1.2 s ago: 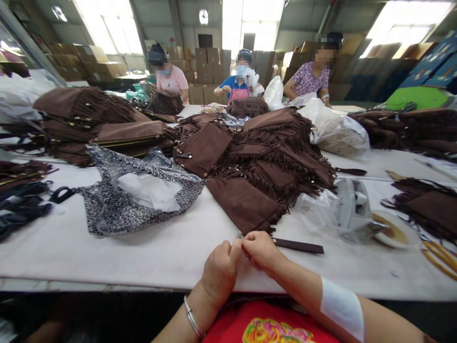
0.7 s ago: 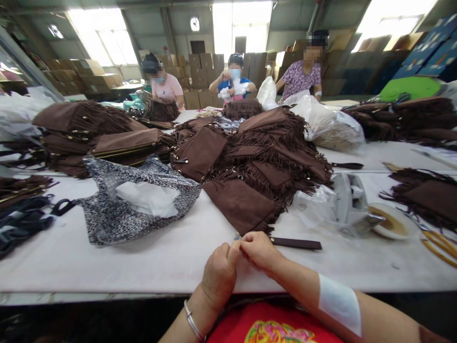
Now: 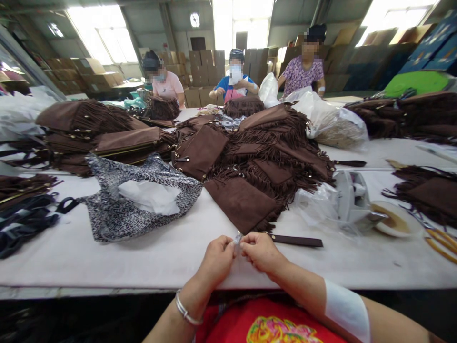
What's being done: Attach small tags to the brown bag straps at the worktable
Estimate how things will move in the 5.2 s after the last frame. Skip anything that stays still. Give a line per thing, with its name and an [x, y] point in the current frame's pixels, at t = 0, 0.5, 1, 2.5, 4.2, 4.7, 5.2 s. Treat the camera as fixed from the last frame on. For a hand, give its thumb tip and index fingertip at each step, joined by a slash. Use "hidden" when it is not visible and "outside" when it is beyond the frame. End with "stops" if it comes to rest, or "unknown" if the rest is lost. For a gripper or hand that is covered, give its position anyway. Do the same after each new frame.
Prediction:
brown fringed bag with wrist strap: [243, 203] [243, 204] [240, 201] [242, 208] hidden hidden [239, 175]
small clear plastic wrapper: [238, 240] [239, 242] [236, 243] [233, 243] [235, 208] stops
left hand: [235, 243]/[235, 251] [239, 250]/[236, 253] [231, 249]/[236, 261] [228, 243]/[231, 253] [235, 156]/[229, 153] [172, 216]/[165, 205] [188, 238]/[193, 244]
right hand: [244, 249]/[240, 249] [239, 248]/[239, 249] [244, 235]/[237, 231] [265, 254]/[255, 240] unknown

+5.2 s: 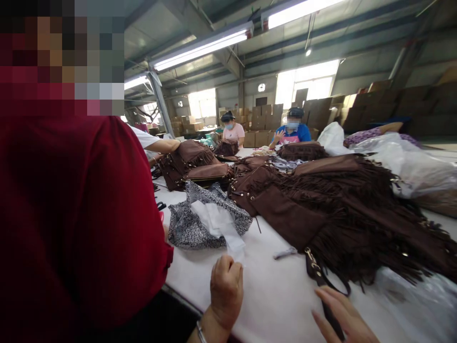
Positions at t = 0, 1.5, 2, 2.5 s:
left hand: [238, 265]/[241, 273] [219, 217]/[220, 210] [263, 272]/[266, 276] [293, 294]/[293, 302]

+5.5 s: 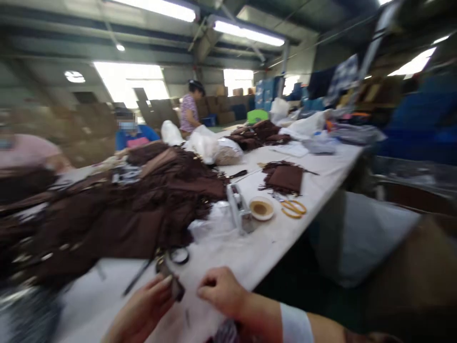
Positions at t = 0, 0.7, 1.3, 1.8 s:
long clear plastic sleeve: [225, 331] outside outside outside
right hand: [197, 299]/[194, 299] [177, 317]/[182, 320] [167, 310]/[175, 314] [157, 303]/[163, 306]

